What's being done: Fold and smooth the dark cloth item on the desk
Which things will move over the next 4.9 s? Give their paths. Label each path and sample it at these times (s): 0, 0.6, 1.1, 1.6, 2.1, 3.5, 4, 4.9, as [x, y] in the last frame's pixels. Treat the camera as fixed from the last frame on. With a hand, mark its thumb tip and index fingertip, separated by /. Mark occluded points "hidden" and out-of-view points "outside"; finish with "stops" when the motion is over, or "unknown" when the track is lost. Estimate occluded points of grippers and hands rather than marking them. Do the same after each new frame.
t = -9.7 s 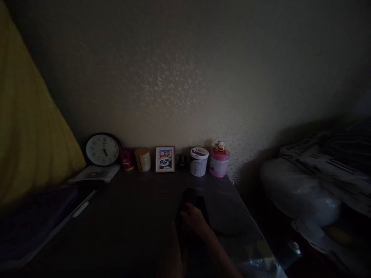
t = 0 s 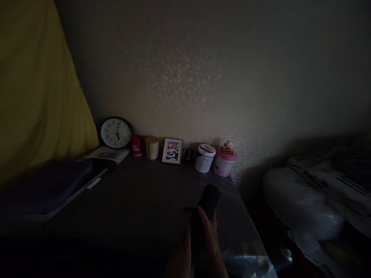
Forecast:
black folding umbrella: [203, 218] [201, 217] [201, 218] [198, 219] [198, 217] [193, 220] stops
right hand: [201, 206]/[204, 204] [199, 208]/[201, 207] [200, 209]/[202, 206] [200, 214]/[197, 207] [205, 219]/[202, 218] [206, 206]/[203, 204] [193, 211]/[185, 206] [227, 222]/[224, 219]

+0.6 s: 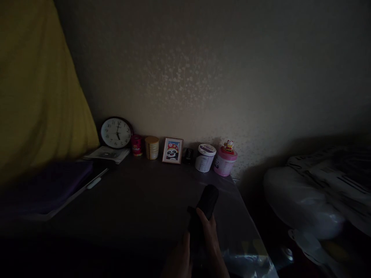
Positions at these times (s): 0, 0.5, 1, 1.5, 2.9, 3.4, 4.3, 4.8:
black folding umbrella: [202, 217] [202, 218] [199, 219] [198, 217] [194, 219] [194, 219] [195, 219] [188, 218]
left hand: [202, 256]/[192, 227] [196, 238]/[190, 215] [188, 241]/[190, 213] [188, 241]/[194, 215] [179, 250]/[182, 221] [179, 242]/[186, 218] [178, 244]/[181, 220] [169, 227]/[163, 209]
right hand: [199, 208]/[202, 206] [201, 208]/[202, 206] [200, 214]/[197, 207] [206, 219]/[203, 218] [206, 206]/[204, 204] [194, 211]/[185, 206] [227, 222]/[225, 219] [227, 223]/[223, 220]

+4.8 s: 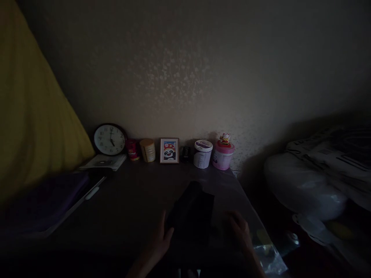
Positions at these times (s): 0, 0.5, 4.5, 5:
black folding umbrella: [190, 216] [190, 211] [214, 218] [214, 217]
right hand: [229, 216]/[226, 213] [229, 217]/[225, 213] [202, 198]/[197, 196] [197, 199]/[194, 199]

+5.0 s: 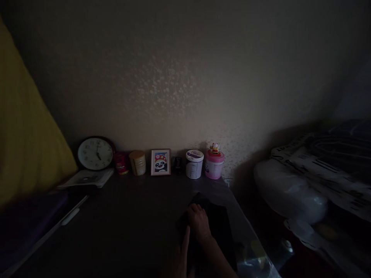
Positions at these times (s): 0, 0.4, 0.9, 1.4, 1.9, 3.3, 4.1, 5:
black folding umbrella: [206, 232] [206, 229] [203, 231] [204, 231] [204, 231] [199, 231] [199, 229] [199, 226]
right hand: [189, 213]/[185, 213] [194, 221]/[187, 218] [197, 202]/[193, 200] [191, 208]/[189, 211] [227, 216]/[223, 214] [186, 220]/[185, 210] [187, 225]/[181, 225] [189, 207]/[186, 209]

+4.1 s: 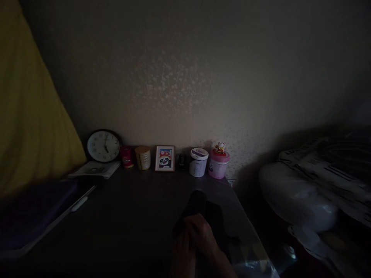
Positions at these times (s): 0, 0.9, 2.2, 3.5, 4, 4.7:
left hand: [189, 248]/[194, 231] [183, 251]/[194, 232] [188, 261]/[188, 229] [187, 252]/[189, 238] [186, 258]/[183, 233] [185, 263]/[187, 228]
right hand: [190, 221]/[183, 221] [192, 204]/[189, 205] [226, 222]/[224, 222] [195, 202]/[198, 196] [191, 204]/[191, 199] [192, 222]/[187, 219]

